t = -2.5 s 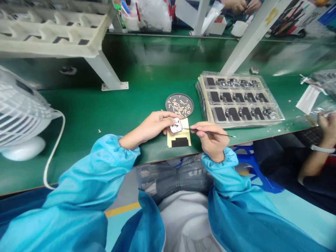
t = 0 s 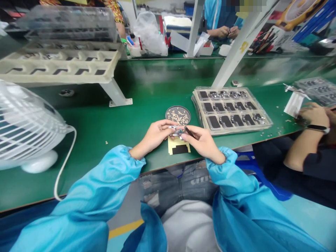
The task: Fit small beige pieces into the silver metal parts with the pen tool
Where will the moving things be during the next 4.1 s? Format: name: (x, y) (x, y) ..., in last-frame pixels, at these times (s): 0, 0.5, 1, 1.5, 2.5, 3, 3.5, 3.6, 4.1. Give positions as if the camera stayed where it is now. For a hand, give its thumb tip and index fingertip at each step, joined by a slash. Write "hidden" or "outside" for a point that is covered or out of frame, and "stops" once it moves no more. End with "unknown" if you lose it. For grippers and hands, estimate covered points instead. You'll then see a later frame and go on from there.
black pen-like tweezers: (191, 133) (197, 128) (195, 128) (196, 126) (196, 128) (185, 137) (186, 138) (186, 138) (190, 134)
left hand: (178, 129)/(178, 125) (174, 123)/(178, 124) (177, 135)/(182, 123) (182, 135)/(182, 123) (183, 134)/(181, 124) (179, 137)/(180, 127) stops
right hand: (180, 136)/(176, 130) (186, 130)/(187, 132) (182, 132)/(185, 138) (185, 129)/(188, 137) (182, 133)/(187, 126) (180, 138)/(176, 132) (182, 138)/(178, 133) (181, 138)/(178, 133) (181, 136)/(182, 128)

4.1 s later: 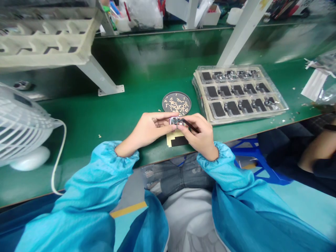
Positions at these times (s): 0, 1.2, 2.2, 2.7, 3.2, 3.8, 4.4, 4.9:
black pen-like tweezers: (190, 125) (194, 119) (187, 123) (179, 95) (183, 106) (187, 106) (183, 130) (195, 135)
silver casing with purple rim: (176, 122) (180, 123) (174, 120) (165, 111) (167, 111) (169, 112) (148, 81) (130, 75)
left hand: (178, 127)/(178, 115) (183, 126)/(182, 119) (174, 123)/(178, 117) (166, 110)/(166, 107) (170, 112)/(169, 106) (169, 112)/(171, 106) (142, 79)/(145, 77) (154, 87)/(152, 78)
right hand: (180, 127)/(180, 119) (179, 128)/(183, 124) (180, 124)/(178, 120) (179, 101)/(177, 102) (171, 112)/(173, 108) (179, 107)/(178, 109) (178, 132)/(176, 133) (196, 134)/(191, 135)

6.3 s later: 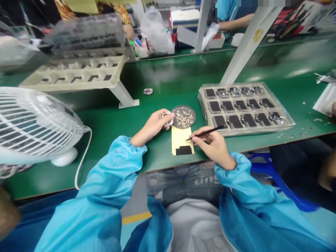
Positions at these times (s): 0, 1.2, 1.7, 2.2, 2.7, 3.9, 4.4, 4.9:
black pen-like tweezers: (205, 132) (198, 136) (198, 138) (198, 136) (199, 138) (285, 108) (291, 114) (221, 126)
silver casing with purple rim: (169, 119) (176, 140) (176, 140) (176, 140) (176, 140) (177, 127) (177, 130) (176, 127)
small black screen module: (275, 118) (275, 118) (275, 118) (275, 118) (275, 118) (279, 117) (276, 118) (210, 128)
left hand: (177, 114)/(172, 120) (178, 138)/(182, 136) (178, 138)/(182, 136) (177, 138)/(183, 137) (176, 138)/(183, 136) (183, 128)/(179, 124) (177, 121)/(182, 124) (179, 122)/(179, 121)
right hand: (194, 139)/(196, 135) (187, 140)/(188, 137) (186, 140)/(185, 137) (186, 141)/(186, 139) (185, 142)/(187, 140) (278, 112)/(285, 112) (276, 121)/(285, 125) (208, 131)/(213, 126)

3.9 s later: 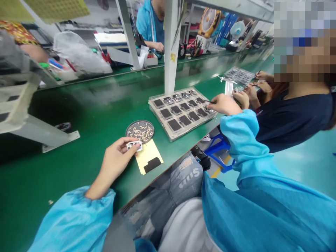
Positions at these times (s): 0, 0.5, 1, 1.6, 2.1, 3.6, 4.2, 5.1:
black pen-like tweezers: (210, 102) (214, 105) (172, 129) (148, 134) (149, 131) (147, 140) (136, 128) (154, 151)
silver casing with purple rim: (134, 146) (130, 150) (125, 149) (125, 146) (128, 145) (125, 147) (105, 141) (70, 122)
small black screen module: (208, 109) (208, 110) (163, 135) (139, 142) (138, 142) hidden hidden hidden
left hand: (142, 144)/(138, 140) (132, 139)/(140, 140) (135, 139)/(136, 138) (135, 145)/(137, 135) (141, 146)/(138, 133) (137, 146)/(140, 143) (117, 137)/(119, 137) (117, 125)/(120, 122)
right hand: (208, 106)/(211, 105) (209, 112)/(215, 113) (164, 138)/(167, 131) (139, 144)/(147, 148) (140, 142)/(147, 143) (138, 144)/(139, 142) (137, 131)/(136, 130) (148, 153)/(150, 157)

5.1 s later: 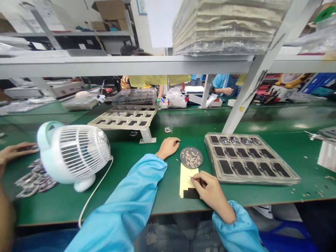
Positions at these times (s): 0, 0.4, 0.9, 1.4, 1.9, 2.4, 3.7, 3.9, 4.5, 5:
black pen-like tweezers: (199, 181) (198, 181) (199, 182) (198, 182) (199, 183) (199, 182) (197, 179) (193, 178) stops
right hand: (193, 178)/(194, 184) (192, 180)/(193, 185) (191, 183)/(193, 184) (192, 184)/(194, 184) (192, 187)/(195, 184) (192, 187)/(197, 184) (192, 179)/(191, 180) (190, 179)/(191, 180) (190, 179)/(192, 180) (189, 178)/(191, 178)

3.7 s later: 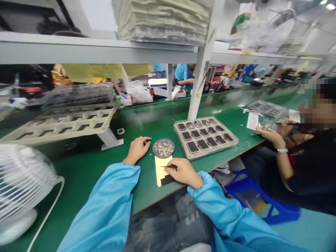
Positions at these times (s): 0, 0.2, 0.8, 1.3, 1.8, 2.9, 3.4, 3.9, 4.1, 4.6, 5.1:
black pen-like tweezers: (170, 167) (166, 167) (165, 166) (165, 166) (164, 166) (170, 168) (179, 162) (175, 159) (175, 162) (174, 163) (173, 160)
silver casing with purple rim: hidden hidden hidden hidden hidden hidden hidden (93, 107) (153, 154) (157, 162) (158, 164)
left hand: (148, 142)/(150, 140) (147, 142)/(148, 140) (148, 141)/(148, 139) (148, 141)/(148, 139) (148, 141)/(148, 139) (120, 116)/(120, 112) unknown
right hand: (165, 168)/(165, 170) (164, 169)/(165, 170) (164, 169)/(166, 169) (163, 168)/(165, 168) (162, 168)/(164, 167) (166, 169)/(165, 172) (177, 160)/(174, 169) (171, 160)/(171, 160) (169, 166)/(170, 164) (167, 170)/(169, 166) (167, 166)/(169, 164)

